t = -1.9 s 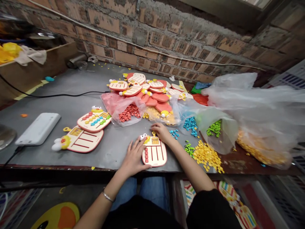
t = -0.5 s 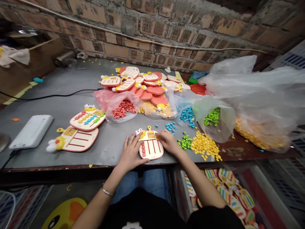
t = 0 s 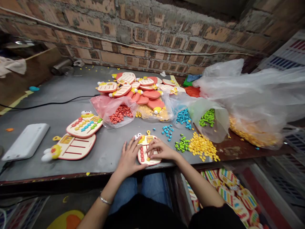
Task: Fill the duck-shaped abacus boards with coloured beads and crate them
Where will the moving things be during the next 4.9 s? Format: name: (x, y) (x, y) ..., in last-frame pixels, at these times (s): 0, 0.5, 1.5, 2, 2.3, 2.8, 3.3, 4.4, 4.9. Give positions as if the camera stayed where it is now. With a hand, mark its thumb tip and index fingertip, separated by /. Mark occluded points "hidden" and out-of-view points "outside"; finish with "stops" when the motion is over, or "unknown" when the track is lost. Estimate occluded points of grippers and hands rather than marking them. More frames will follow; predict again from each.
left hand: (146, 164)/(144, 147) (145, 163)/(145, 145) (147, 163)/(147, 146) (149, 163)/(148, 147) (150, 163)/(148, 147) (150, 163)/(148, 147) (151, 163)/(148, 146) (150, 164)/(147, 144) (150, 164)/(148, 153)
right hand: (149, 157)/(147, 152) (161, 118)/(156, 116) (162, 124)/(160, 123) (161, 131)/(160, 130) (162, 128)/(159, 128) (155, 135)/(155, 137) (154, 137)/(153, 138) (148, 151)/(145, 153) (162, 128)/(157, 129)

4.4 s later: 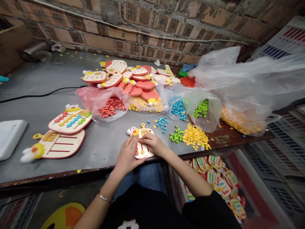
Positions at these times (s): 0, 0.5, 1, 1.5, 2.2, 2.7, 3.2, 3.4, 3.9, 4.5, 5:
left hand: (144, 156)/(141, 137) (145, 157)/(143, 147) (145, 157)/(143, 147) (145, 157)/(142, 146) (144, 156)/(143, 141) (144, 155)/(143, 142) (145, 157)/(144, 144) (145, 157)/(143, 144) (144, 156)/(143, 140) (148, 157)/(145, 140) (148, 157)/(145, 140)
right hand: (142, 144)/(139, 146) (156, 121)/(151, 122) (154, 123)/(151, 123) (150, 131)/(149, 134) (159, 129)/(157, 129) (185, 112)/(181, 112) (151, 131)/(149, 133) (152, 134)/(150, 136) (149, 137)/(146, 134) (149, 124)/(147, 125) (151, 132)/(148, 134)

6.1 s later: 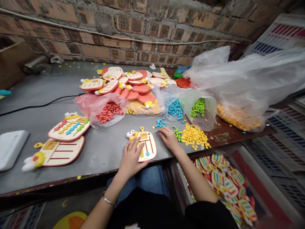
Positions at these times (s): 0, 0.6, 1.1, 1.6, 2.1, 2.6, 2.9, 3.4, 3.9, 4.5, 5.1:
right hand: (159, 132)/(156, 132) (149, 138)/(148, 141) (144, 146)/(142, 142) (168, 128)/(165, 128) (149, 135)/(148, 136) (149, 140)/(148, 142) (149, 146)/(148, 144) (157, 130)/(157, 131) (152, 131)/(149, 130) (148, 140)/(146, 142) (169, 133)/(167, 135)

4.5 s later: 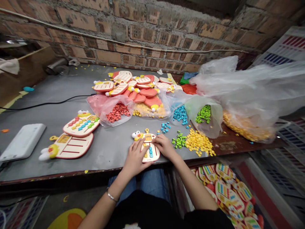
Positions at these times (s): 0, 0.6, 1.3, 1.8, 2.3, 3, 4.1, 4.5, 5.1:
green bead: hidden hidden (155, 139) (157, 155) stops
right hand: (153, 141)/(151, 143) (173, 137)/(171, 138) (154, 137)/(154, 140) (172, 139)/(170, 140) (154, 141)/(154, 142) (157, 137)/(155, 138) (174, 130)/(172, 130) (152, 137)/(153, 139) (159, 130)/(157, 132)

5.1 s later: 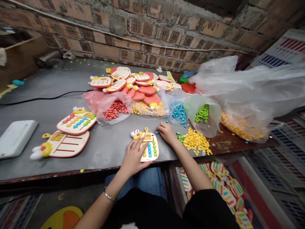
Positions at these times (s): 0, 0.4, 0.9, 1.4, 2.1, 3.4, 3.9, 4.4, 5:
duck-shaped abacus board: (147, 147) (146, 147) (147, 147) (146, 147) (146, 147) (135, 182) (190, 180) (227, 179) hidden
left hand: (149, 161)/(148, 144) (150, 161)/(148, 143) (150, 161)/(148, 143) (149, 161)/(148, 143) (148, 161)/(147, 142) (141, 185)/(144, 177) (138, 182)/(149, 167) (123, 153)/(126, 143) (122, 152)/(123, 143)
right hand: (157, 129)/(155, 131) (159, 132)/(158, 133) (152, 135)/(152, 138) (150, 136)/(152, 135) (149, 136)/(151, 134) (144, 188)/(140, 177) unknown

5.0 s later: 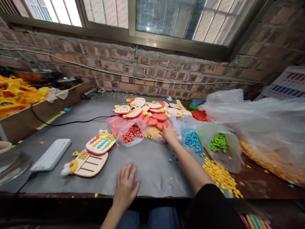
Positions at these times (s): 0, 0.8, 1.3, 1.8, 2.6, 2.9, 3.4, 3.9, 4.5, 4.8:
duck-shaped abacus board: (164, 126) (147, 174) (151, 177) (153, 175) (142, 164) (142, 164) (145, 165) (157, 175) stops
left hand: (136, 178)/(137, 167) (141, 186)/(142, 170) (142, 190)/(145, 175) (145, 190)/(146, 167) (142, 177)/(136, 162) (142, 177)/(137, 162) (144, 181)/(143, 165) (151, 192)/(154, 173) (152, 193)/(147, 164) (152, 194)/(146, 165)
right hand: (163, 132)/(164, 126) (137, 141)/(135, 141) (138, 136)/(137, 137) (158, 150)/(160, 151) (167, 184)/(162, 179) (163, 189)/(156, 183) (170, 183)/(166, 181) (167, 167)/(165, 167) (163, 169)/(162, 171) (150, 169)/(148, 170)

